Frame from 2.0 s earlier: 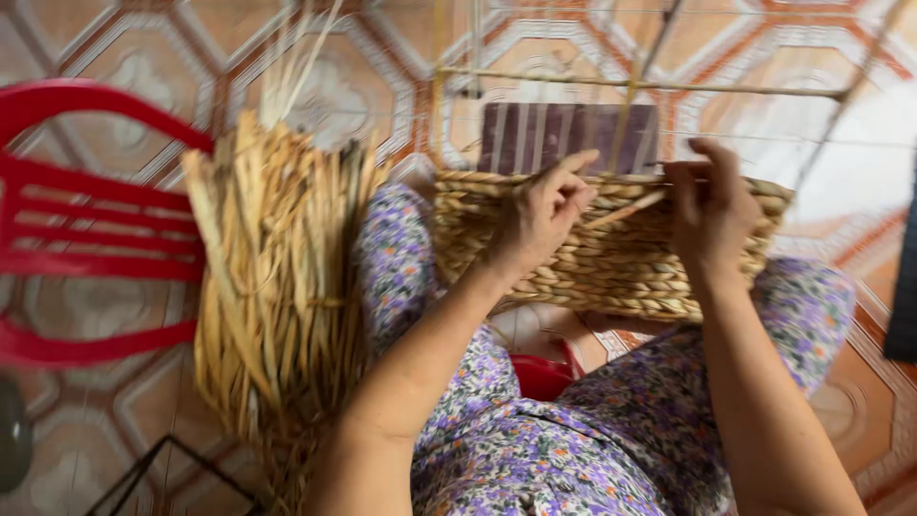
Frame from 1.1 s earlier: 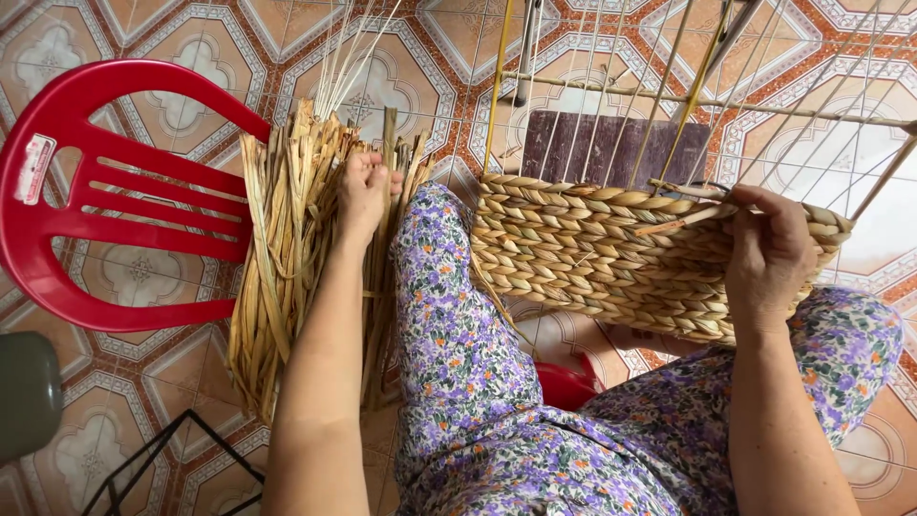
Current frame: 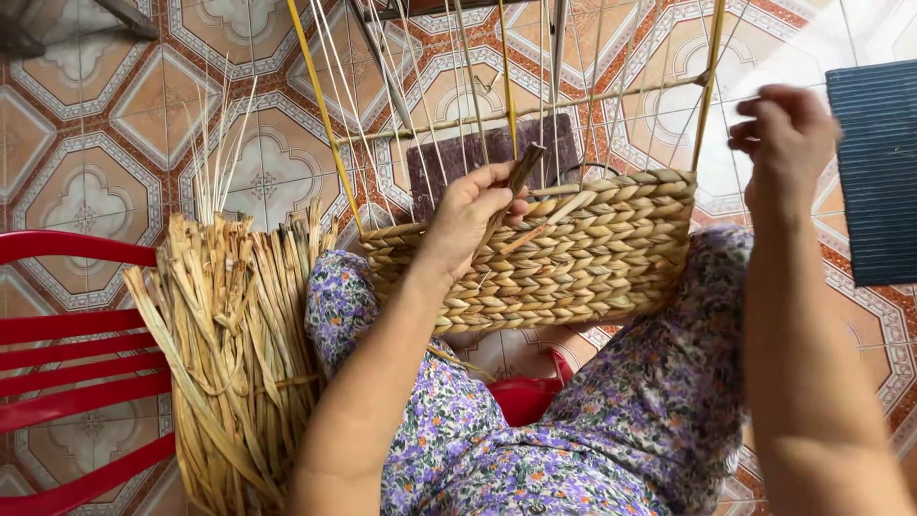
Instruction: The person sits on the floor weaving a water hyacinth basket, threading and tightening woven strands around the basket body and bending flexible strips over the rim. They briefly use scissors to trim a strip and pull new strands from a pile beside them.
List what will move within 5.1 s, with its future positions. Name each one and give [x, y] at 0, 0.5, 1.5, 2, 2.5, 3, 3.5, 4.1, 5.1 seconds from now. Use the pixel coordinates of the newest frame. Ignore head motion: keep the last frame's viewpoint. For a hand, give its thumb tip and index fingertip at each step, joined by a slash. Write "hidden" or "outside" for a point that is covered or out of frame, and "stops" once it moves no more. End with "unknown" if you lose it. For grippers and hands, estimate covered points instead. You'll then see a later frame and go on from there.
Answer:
black scissors: [580, 173] [564, 184] [716, 130] [662, 301] [668, 280] [732, 146] [544, 181] hidden hidden
olive-brown water hyacinth strand: [502, 205] [463, 260] [473, 188] [428, 286] [443, 273] [369, 292] [389, 293] [384, 280] [402, 272]
left hand: [508, 189]/[525, 172] [469, 198]/[483, 182] [463, 217]/[464, 180] [522, 213]/[525, 178] [583, 228]/[593, 195] [463, 199]/[463, 182] [522, 243]/[516, 224] [517, 217]/[513, 199] [571, 176]/[568, 171]
right hand: [761, 102]/[756, 92] [601, 207]/[579, 205] [734, 160]/[749, 115] [643, 322]/[650, 254] [643, 313]/[656, 253] [723, 150]/[745, 117] [605, 176]/[579, 162] [563, 208]/[550, 177] [594, 169]/[596, 159]

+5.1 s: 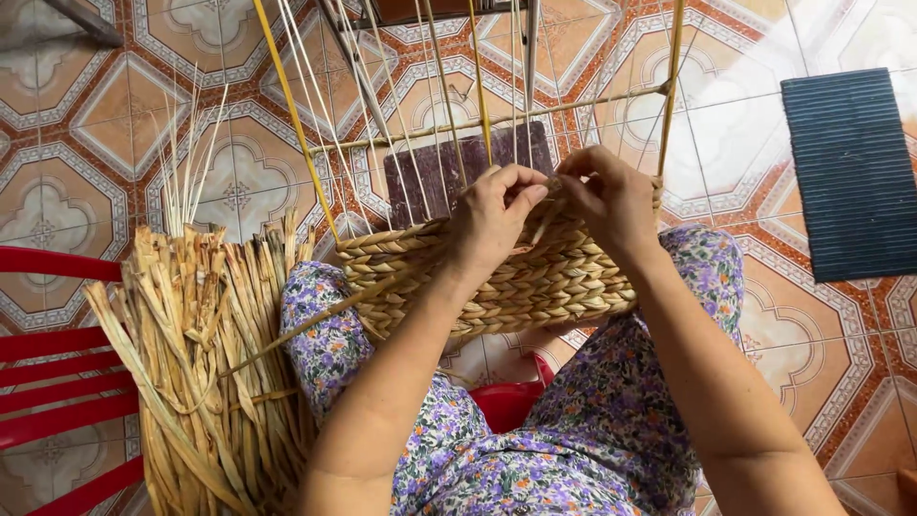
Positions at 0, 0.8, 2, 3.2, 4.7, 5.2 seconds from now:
woven water hyacinth basket on a wire frame: [504, 265] [503, 272] [511, 259] [485, 264] [509, 260] [502, 261]
olive-brown water hyacinth strand: [380, 287] [377, 274] [417, 284] [417, 311] [357, 305] [499, 107]
tan water hyacinth strand: hidden hidden hidden hidden [362, 241] [369, 262]
left hand: [543, 188]/[540, 183] [553, 209]/[545, 197] [536, 184]/[522, 166] unknown
right hand: [565, 181]/[567, 170] [561, 167]/[568, 168] [548, 178]/[546, 169] [607, 184]/[601, 170] [561, 153]/[561, 152] [533, 180]/[537, 172]

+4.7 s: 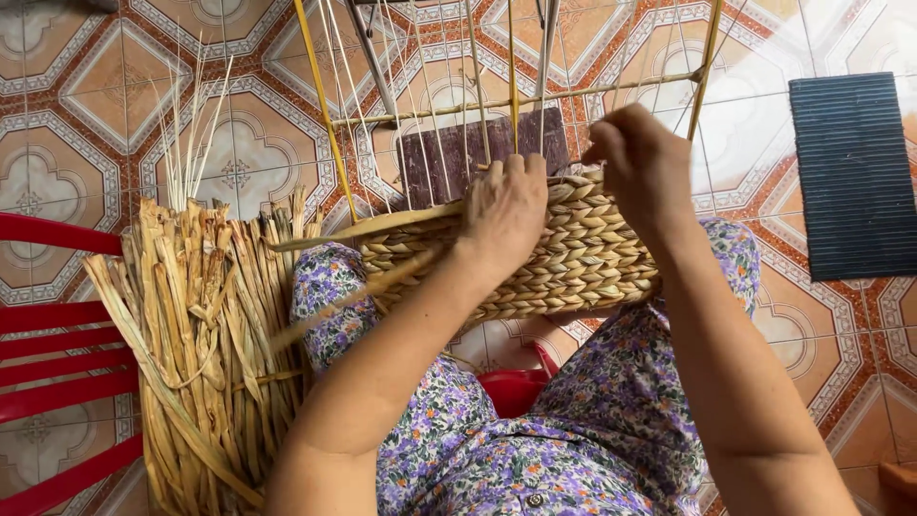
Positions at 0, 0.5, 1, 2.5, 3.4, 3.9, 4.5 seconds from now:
olive-brown water hyacinth strand: [365, 291] [522, 96] [350, 97] [387, 246] [554, 101] [625, 61] [444, 195]
tan water hyacinth strand: [372, 226] [380, 248] [500, 226] [461, 220] [412, 120] [430, 121] [428, 159]
left hand: [523, 189]/[526, 176] [539, 163]/[535, 142] [496, 183]/[486, 173] [485, 231]/[500, 221] [507, 150]/[513, 142] [497, 186]/[490, 191] [378, 249]/[380, 245]
right hand: [582, 146]/[581, 145] [550, 173]/[555, 164] [538, 180]/[529, 179] [537, 158]/[546, 149] [525, 169]/[525, 163] [541, 177]/[535, 157] [634, 183]/[627, 173]

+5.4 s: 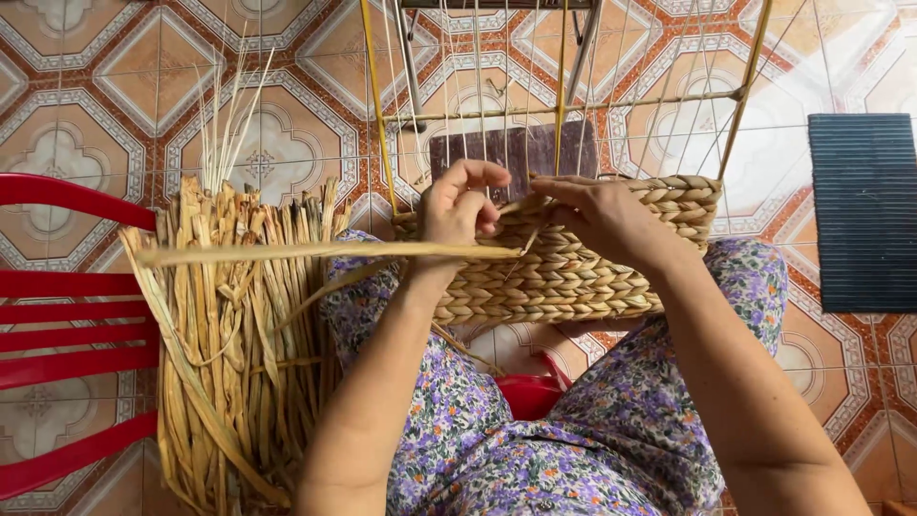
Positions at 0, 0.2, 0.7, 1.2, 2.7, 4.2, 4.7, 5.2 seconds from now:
olive-brown water hyacinth strand: [365, 272] [357, 277] [481, 69] [373, 211] [533, 91] [370, 104] [332, 227] [302, 255]
tan water hyacinth strand: [337, 251] [343, 249] [391, 145] [570, 85] [336, 279] [330, 262] [327, 280] [384, 137]
left hand: [488, 185]/[506, 175] [502, 187]/[518, 173] [498, 142]/[528, 153] [491, 219]/[472, 199] [452, 202]/[441, 192] [433, 174]/[417, 124] [458, 234]/[450, 185] [458, 196]/[442, 201]
right hand: [554, 215]/[537, 176] [546, 218]/[533, 179] [543, 173]/[544, 169] [538, 174]/[547, 168] [513, 176]/[517, 166] [488, 179]/[487, 180] [496, 151]/[501, 147] [470, 179]/[473, 171]

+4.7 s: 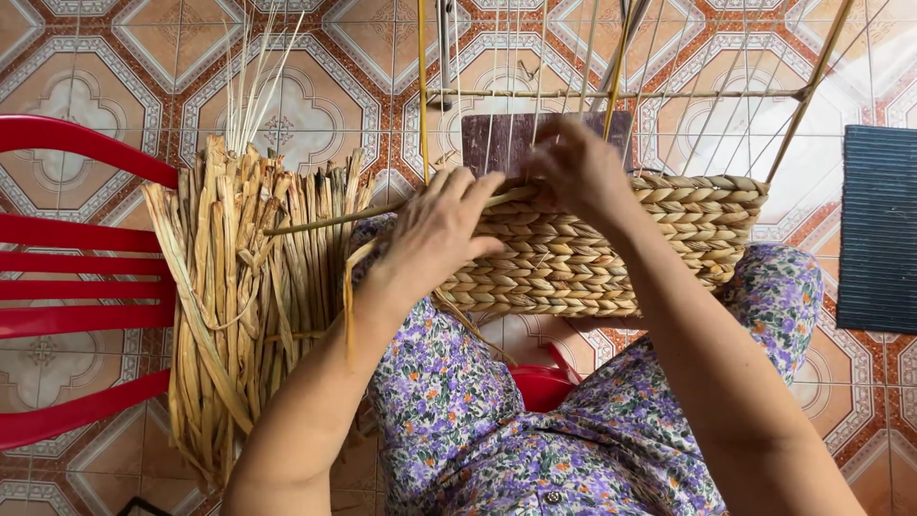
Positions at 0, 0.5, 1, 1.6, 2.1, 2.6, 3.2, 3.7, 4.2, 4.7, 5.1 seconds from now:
woven water hyacinth basket on a wire frame: [590, 247] [588, 248] [597, 253] [595, 248] [576, 250] [571, 253] [596, 249] [598, 248] [597, 249] stops
olive-brown water hyacinth strand: [372, 212] [336, 238] [478, 219] [440, 201] [381, 217] [381, 217] [381, 217] [381, 217] [371, 214] [321, 223] [505, 84]
tan water hyacinth strand: [352, 265] [428, 124] [418, 100] [435, 251] [412, 270] [412, 270] [492, 216] [468, 259] hidden hidden hidden
long pale water hyacinth strand: [193, 312] [193, 312] [193, 312] [193, 312] [178, 271] [251, 140] [287, 282] [302, 255] [294, 265] [264, 283] [435, 223]
left hand: [492, 230]/[490, 179] [505, 192]/[485, 196] [455, 121]/[488, 110] [391, 219]/[394, 203] [174, 240]/[159, 247] [236, 175]/[211, 155] [500, 203]/[497, 193] [516, 194]/[510, 185] [515, 227]/[503, 175] [473, 176]/[455, 168] [501, 166]/[501, 160]
right hand: [539, 149]/[543, 146] [508, 176]/[511, 167] [515, 171]/[515, 167] [524, 165]/[524, 157] [569, 207]/[554, 200] [566, 200]/[566, 164] [551, 172]/[545, 149] [538, 210]/[547, 207] [527, 159]/[535, 155] [493, 190]/[492, 168] [517, 166]/[516, 166]

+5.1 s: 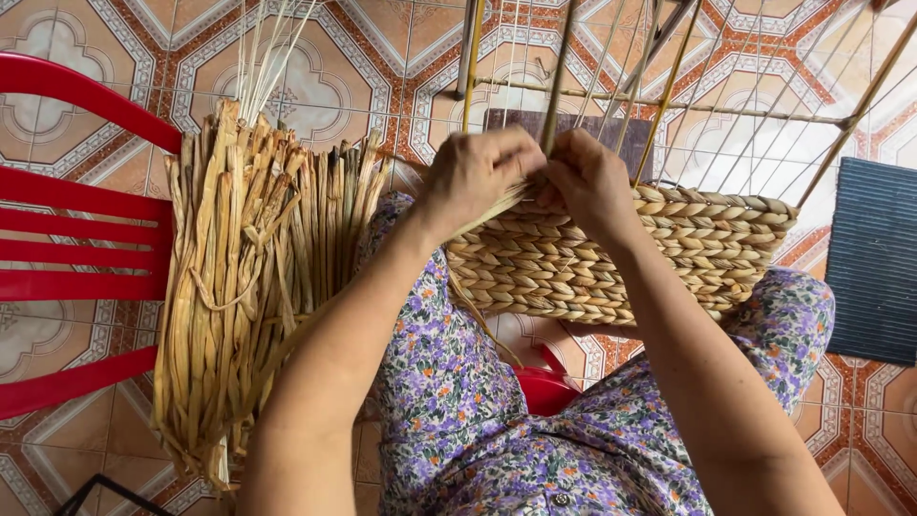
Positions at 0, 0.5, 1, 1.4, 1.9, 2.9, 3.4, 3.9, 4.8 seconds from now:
olive-brown water hyacinth strand: [559, 79] [393, 178] [334, 171] [489, 184] [471, 206] [450, 187] [415, 101] [494, 85] [458, 186]
long pale water hyacinth strand: [480, 215] [412, 212] [330, 209] [423, 129] [252, 108] [300, 211] [423, 72] [322, 220] hidden
left hand: [535, 163]/[535, 156] [505, 222]/[505, 165] [493, 175]/[478, 157] [503, 118]/[511, 116] [481, 157]/[431, 71] [442, 193]/[441, 172] [460, 148]/[438, 139] [484, 142]/[480, 146] [446, 190]/[467, 167]
right hand: [547, 165]/[545, 164] [528, 158]/[530, 154] [500, 177]/[501, 163] [526, 159]/[532, 149] [500, 169]/[499, 170] [476, 195]/[470, 177] [493, 160]/[500, 154] [502, 160]/[506, 151] [518, 113]/[512, 122]

